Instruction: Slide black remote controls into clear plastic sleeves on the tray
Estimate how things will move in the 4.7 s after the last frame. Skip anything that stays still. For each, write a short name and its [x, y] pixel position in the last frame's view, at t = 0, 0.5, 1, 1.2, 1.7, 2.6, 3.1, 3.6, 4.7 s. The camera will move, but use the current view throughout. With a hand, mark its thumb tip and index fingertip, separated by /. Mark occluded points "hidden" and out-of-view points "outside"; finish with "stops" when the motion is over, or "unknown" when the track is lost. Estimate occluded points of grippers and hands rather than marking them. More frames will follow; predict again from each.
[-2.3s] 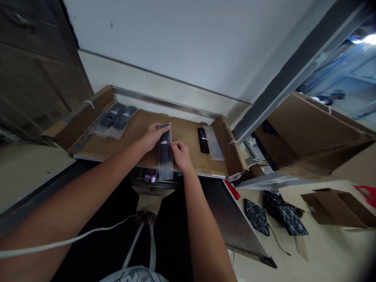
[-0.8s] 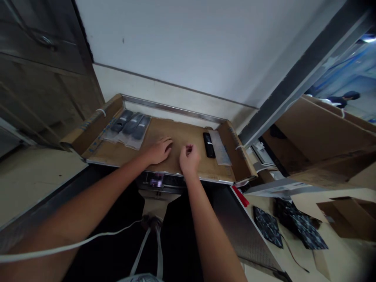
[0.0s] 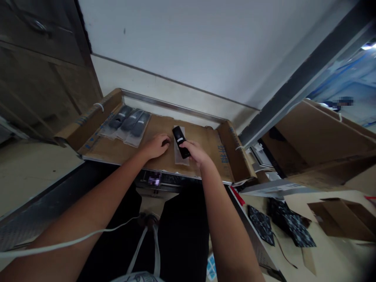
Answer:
black remote with white label: [181, 142] [207, 140] [203, 142] [204, 141] [203, 144] [191, 153] [191, 156] stops
clear plastic sleeve: [180, 149] [177, 145] [177, 145] [177, 145] [175, 133] [172, 128] [173, 127] [174, 128] [175, 131]
left hand: [168, 144]/[171, 143] [174, 150]/[173, 147] [179, 167]/[178, 162] [178, 164]/[178, 157] [179, 146]/[178, 148] [179, 136]/[180, 138] [182, 138]/[182, 140] [182, 139]/[182, 141] [182, 147]/[186, 146]
right hand: [182, 145]/[183, 146] [199, 148]/[203, 148] [195, 149]/[200, 149] [195, 149]/[200, 149] [195, 147]/[200, 147] [188, 151]/[190, 155] [186, 155]/[184, 149] [187, 154]/[185, 143] [186, 151]/[192, 147]

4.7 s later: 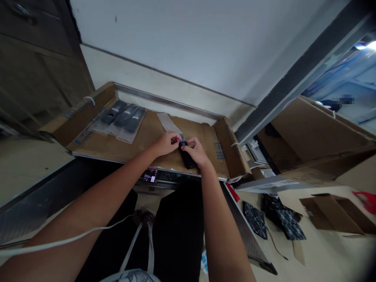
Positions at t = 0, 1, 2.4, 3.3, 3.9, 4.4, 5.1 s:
black remote with white label: [187, 154] [183, 144] [179, 138] [176, 133] [172, 131] [173, 134] [163, 129]
clear plastic sleeve: [170, 126] [177, 127] [174, 125] [173, 127] [171, 129] [173, 134] [165, 131]
left hand: [178, 143]/[181, 142] [179, 142]/[179, 142] [177, 138]/[176, 136] [177, 139]/[174, 137] [179, 144]/[175, 141] [177, 131]/[172, 125] [167, 132]/[163, 119]
right hand: [182, 147]/[187, 143] [181, 142]/[188, 141] [184, 136]/[186, 141] [179, 139]/[185, 140] [178, 143]/[180, 140] [180, 141]/[179, 137] [173, 150]/[171, 149]

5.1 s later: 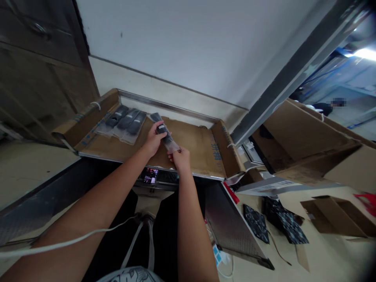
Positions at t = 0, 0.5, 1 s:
black remote with white label: [163, 131] [160, 134] [156, 136]
clear plastic sleeve: [164, 133] [163, 137] [159, 140]
left hand: [167, 134]/[163, 122] [159, 125]/[158, 123] [158, 126]/[158, 127]

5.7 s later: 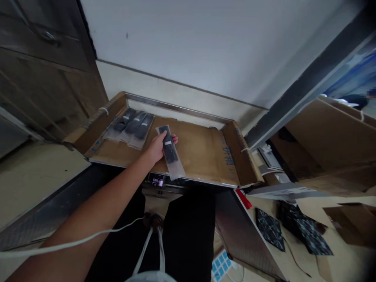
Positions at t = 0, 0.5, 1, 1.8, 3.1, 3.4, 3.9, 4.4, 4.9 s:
black remote with white label: [168, 146] [167, 142] [180, 137] [150, 133] stops
clear plastic sleeve: [170, 152] [169, 149] [180, 142] [148, 137] [151, 136] stops
left hand: [166, 131]/[170, 133] [159, 129]/[171, 129] [162, 133]/[164, 133] [128, 137]/[129, 137] [133, 140]/[130, 146] [134, 139]/[130, 146] [132, 141]/[129, 139] stops

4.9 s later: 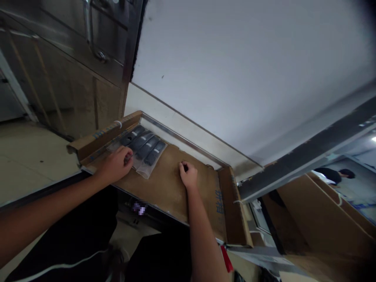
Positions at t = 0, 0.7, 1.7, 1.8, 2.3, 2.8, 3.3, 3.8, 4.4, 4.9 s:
right hand: [181, 165]/[179, 165] [186, 165]/[183, 166] [195, 172]/[197, 167] [196, 171]/[197, 167] [195, 170]/[196, 167] [194, 171]/[194, 166] [193, 170]/[192, 167] stops

